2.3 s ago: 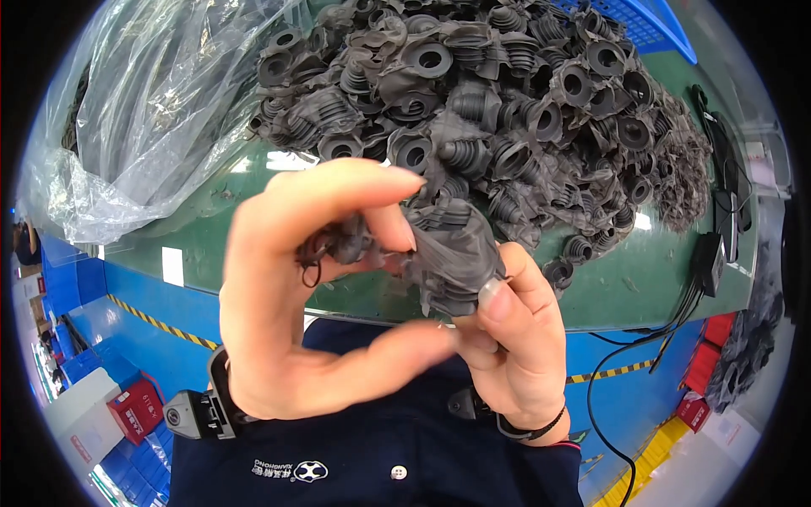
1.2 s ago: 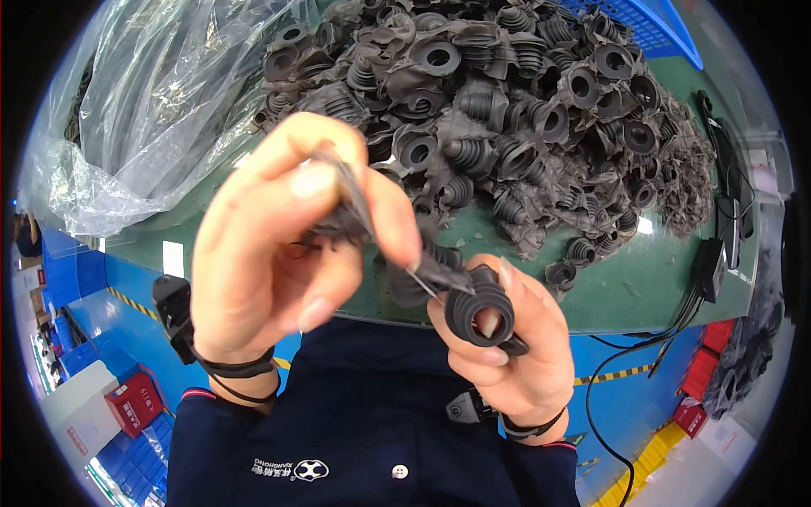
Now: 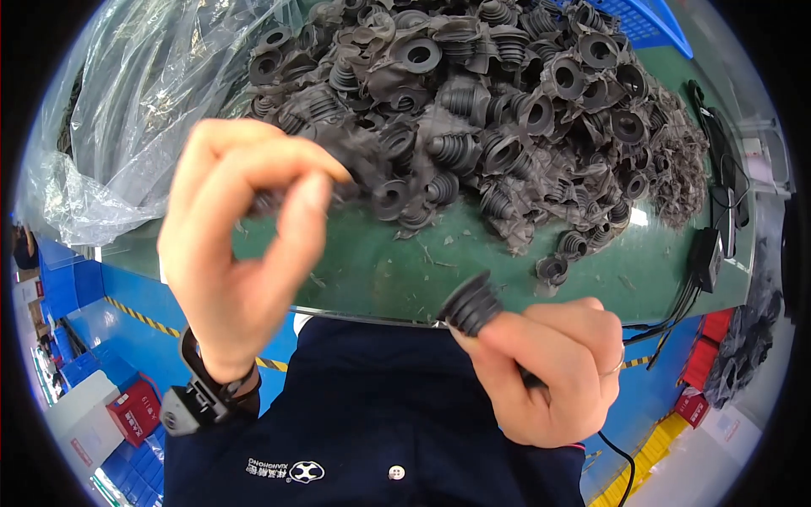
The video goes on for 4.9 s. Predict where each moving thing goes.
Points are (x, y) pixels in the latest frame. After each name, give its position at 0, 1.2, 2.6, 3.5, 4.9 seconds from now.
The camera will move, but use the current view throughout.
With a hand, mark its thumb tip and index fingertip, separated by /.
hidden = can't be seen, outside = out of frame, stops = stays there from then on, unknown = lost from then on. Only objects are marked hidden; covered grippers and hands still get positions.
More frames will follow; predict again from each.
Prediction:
black ribbed rubber boot: hidden (467, 310) (431, 334) (437, 257) (437, 286)
rubber flash sheet with attached boots: (355, 158) (470, 245) (416, 271) (395, 227) (427, 238)
wad of dark rubber flash scraps: (264, 202) hidden (316, 267) hidden hidden
left hand: (292, 177)/(298, 165) (410, 330)/(400, 244) (386, 266)/(393, 258) (375, 265)/(397, 263) (384, 289)/(382, 275)
right hand: (480, 351)/(489, 316) (498, 313)/(446, 273) (462, 284)/(448, 329) (442, 308)/(463, 278) (459, 282)/(438, 303)

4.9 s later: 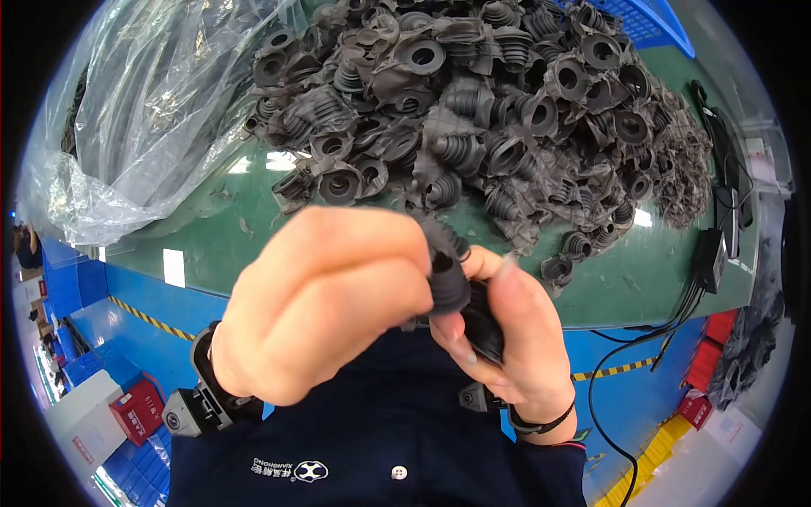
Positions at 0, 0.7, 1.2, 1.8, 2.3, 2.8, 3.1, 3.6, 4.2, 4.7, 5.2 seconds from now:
black ribbed rubber boot: (446, 281) (432, 370) (450, 354) (439, 259) (454, 274) (452, 276) (498, 320) (486, 303) (482, 291) (469, 291) (500, 330)
rubber flash sheet with attached boots: (437, 234) (436, 243) hidden hidden (383, 192) (353, 240) (440, 231) hidden hidden hidden (422, 317)
wad of dark rubber flash scraps: hidden (238, 174) hidden hidden hidden hidden (332, 242) hidden hidden hidden (321, 259)
left hand: (395, 283)/(394, 269) (308, 179)/(327, 158) (384, 367)/(399, 301) (384, 256)/(407, 238) (352, 223)/(363, 208) (375, 276)/(415, 274) (374, 250)/(365, 235) (429, 331)/(412, 287) (419, 305)/(448, 284) (399, 299)/(429, 289) (360, 228)/(352, 251)
right hand: (467, 278)/(446, 299) (450, 327)/(435, 341) (465, 294)/(441, 333) (459, 309)/(480, 278) (456, 309)/(480, 303) (466, 317)/(466, 312) (482, 332)/(506, 332) (469, 341)/(500, 323) (472, 337)/(500, 319) (454, 334)/(471, 312) (482, 352)/(513, 352)

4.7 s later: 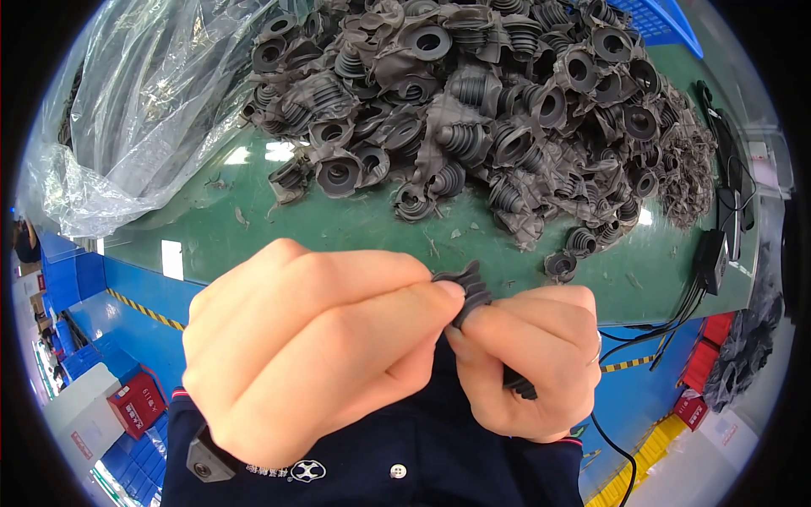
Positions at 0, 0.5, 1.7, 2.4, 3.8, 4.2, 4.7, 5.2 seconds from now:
black ribbed rubber boot: (466, 293) (500, 336) (478, 349) (516, 350) (519, 340) (518, 333) (523, 338) (553, 360)
rubber flash sheet with attached boots: hidden (417, 318) (397, 309) (460, 303) (403, 241) (418, 255) (440, 276) hidden
wad of dark rubber flash scraps: hidden (309, 259) (267, 304) (338, 273) (267, 181) (288, 212) (319, 258) hidden
left hand: (392, 301)/(424, 294) (350, 226)/(342, 250) (297, 268)/(306, 262) (397, 256)/(395, 241) (354, 158)/(342, 160) (493, 344)/(455, 276) (380, 200)/(355, 231) (505, 349)/(460, 291)
right hand: (451, 335)/(469, 316) (481, 357)/(514, 359) (420, 384)/(473, 373) (480, 348)/(511, 349) (474, 350)/(501, 344) (462, 345)/(509, 356) (478, 350)/(525, 359) (481, 339)/(515, 353)

